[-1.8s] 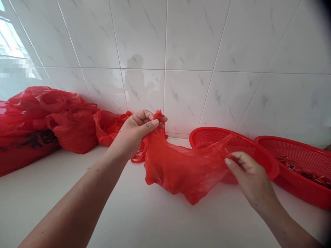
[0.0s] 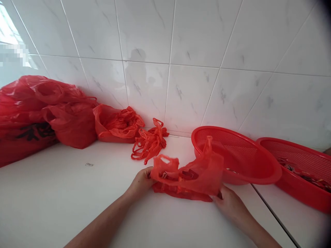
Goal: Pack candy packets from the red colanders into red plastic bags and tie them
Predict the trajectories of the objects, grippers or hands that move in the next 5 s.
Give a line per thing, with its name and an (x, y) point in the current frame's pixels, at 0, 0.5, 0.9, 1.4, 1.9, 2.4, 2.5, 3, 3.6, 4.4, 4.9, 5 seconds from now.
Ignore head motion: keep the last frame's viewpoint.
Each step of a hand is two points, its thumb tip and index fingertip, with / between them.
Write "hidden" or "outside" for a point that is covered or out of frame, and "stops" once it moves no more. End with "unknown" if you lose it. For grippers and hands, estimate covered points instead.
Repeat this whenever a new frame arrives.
red plastic bag filled with candy: (187, 181) (188, 183) (183, 184) (185, 183) (185, 190) (185, 178) (185, 176) (180, 170) (184, 179) (180, 176) stops
right hand: (213, 192)/(210, 189) (218, 191)/(214, 181) (199, 177)/(192, 156) (202, 158)/(207, 156) (190, 169)/(187, 170) (209, 142)/(208, 144) (208, 138)/(206, 142) (191, 134)/(183, 134) (188, 136)/(184, 142) (181, 150)/(176, 141) (185, 149)/(179, 142) (187, 145)/(181, 141)

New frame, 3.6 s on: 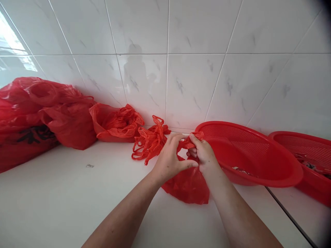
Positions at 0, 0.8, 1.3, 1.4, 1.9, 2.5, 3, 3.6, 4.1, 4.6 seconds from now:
red plastic bag filled with candy: (187, 183) (182, 180) (183, 180) (182, 179) (189, 181) (183, 183) (182, 186) (181, 181) (182, 189) (181, 184)
left hand: (192, 158)/(189, 141) (176, 142)/(175, 144) (181, 148)/(180, 151) (179, 147)/(178, 150) (170, 185)/(168, 183) (158, 182)/(153, 179) (193, 152)/(190, 152) (173, 134)/(174, 133) (181, 140)/(178, 133) (181, 165)/(182, 165)
right hand: (190, 134)/(186, 140) (183, 150)/(177, 140) (188, 148)/(181, 140) (190, 144)/(182, 139) (206, 144)/(199, 142) (215, 144)/(209, 141) (194, 144)/(191, 136) (186, 149)/(184, 154) (176, 162)/(178, 166) (178, 155)/(180, 160)

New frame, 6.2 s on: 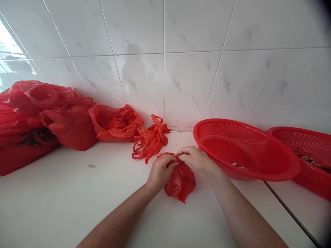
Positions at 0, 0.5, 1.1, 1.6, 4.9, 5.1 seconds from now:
red plastic bag filled with candy: (180, 182) (184, 184) (190, 182) (190, 181) hidden hidden
left hand: (175, 163)/(178, 164) (178, 168)/(179, 173) (187, 180)/(187, 188) (190, 183)/(185, 176) unknown
right hand: (181, 157)/(176, 160) (180, 156)/(179, 153) (181, 155)/(179, 152) (181, 152)/(180, 153) (184, 155)/(183, 159) (183, 155)/(182, 159)

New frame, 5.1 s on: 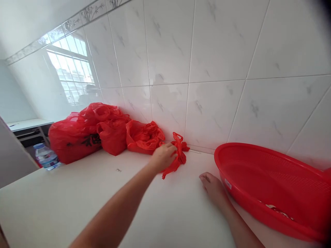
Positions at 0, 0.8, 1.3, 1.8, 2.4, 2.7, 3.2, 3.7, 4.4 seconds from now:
empty red plastic bag: hidden hidden hidden (177, 161) (223, 174) (215, 183) (189, 187) (187, 179) (196, 178)
small bunch of empty red plastic bags: (176, 155) (174, 160) (181, 162) (167, 159) (168, 157) stops
left hand: (175, 154)/(176, 153) (170, 140)/(170, 136) (183, 171)/(185, 157) (162, 161)/(166, 158) (165, 159)/(163, 149) (177, 167)/(173, 153) (190, 180)/(191, 180) (175, 165)/(173, 169) (168, 160)/(166, 149)
right hand: (202, 177)/(201, 182) (203, 176)/(202, 180) (189, 180)/(182, 175) (195, 172)/(194, 179) (256, 155)/(242, 158) (235, 154)/(228, 155) (202, 177)/(204, 170) (206, 184)/(203, 184) (222, 167)/(219, 166)

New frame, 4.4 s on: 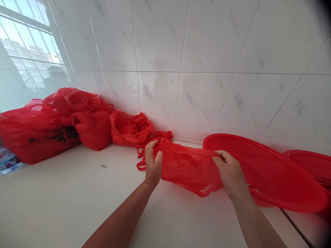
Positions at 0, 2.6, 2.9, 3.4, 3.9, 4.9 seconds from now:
empty red plastic bag: (189, 169) (180, 196) (181, 187) (185, 187) (187, 195) (197, 200)
left hand: (160, 153)/(158, 141) (186, 178)/(196, 170) (179, 172)/(189, 165) (178, 173)/(185, 173) (173, 173)/(176, 168) (171, 169)/(169, 166)
right hand: (212, 156)/(209, 156) (202, 194)/(194, 192) (197, 205)/(196, 210) (199, 183)/(194, 179) (200, 192)/(204, 195) (239, 165)/(236, 161)

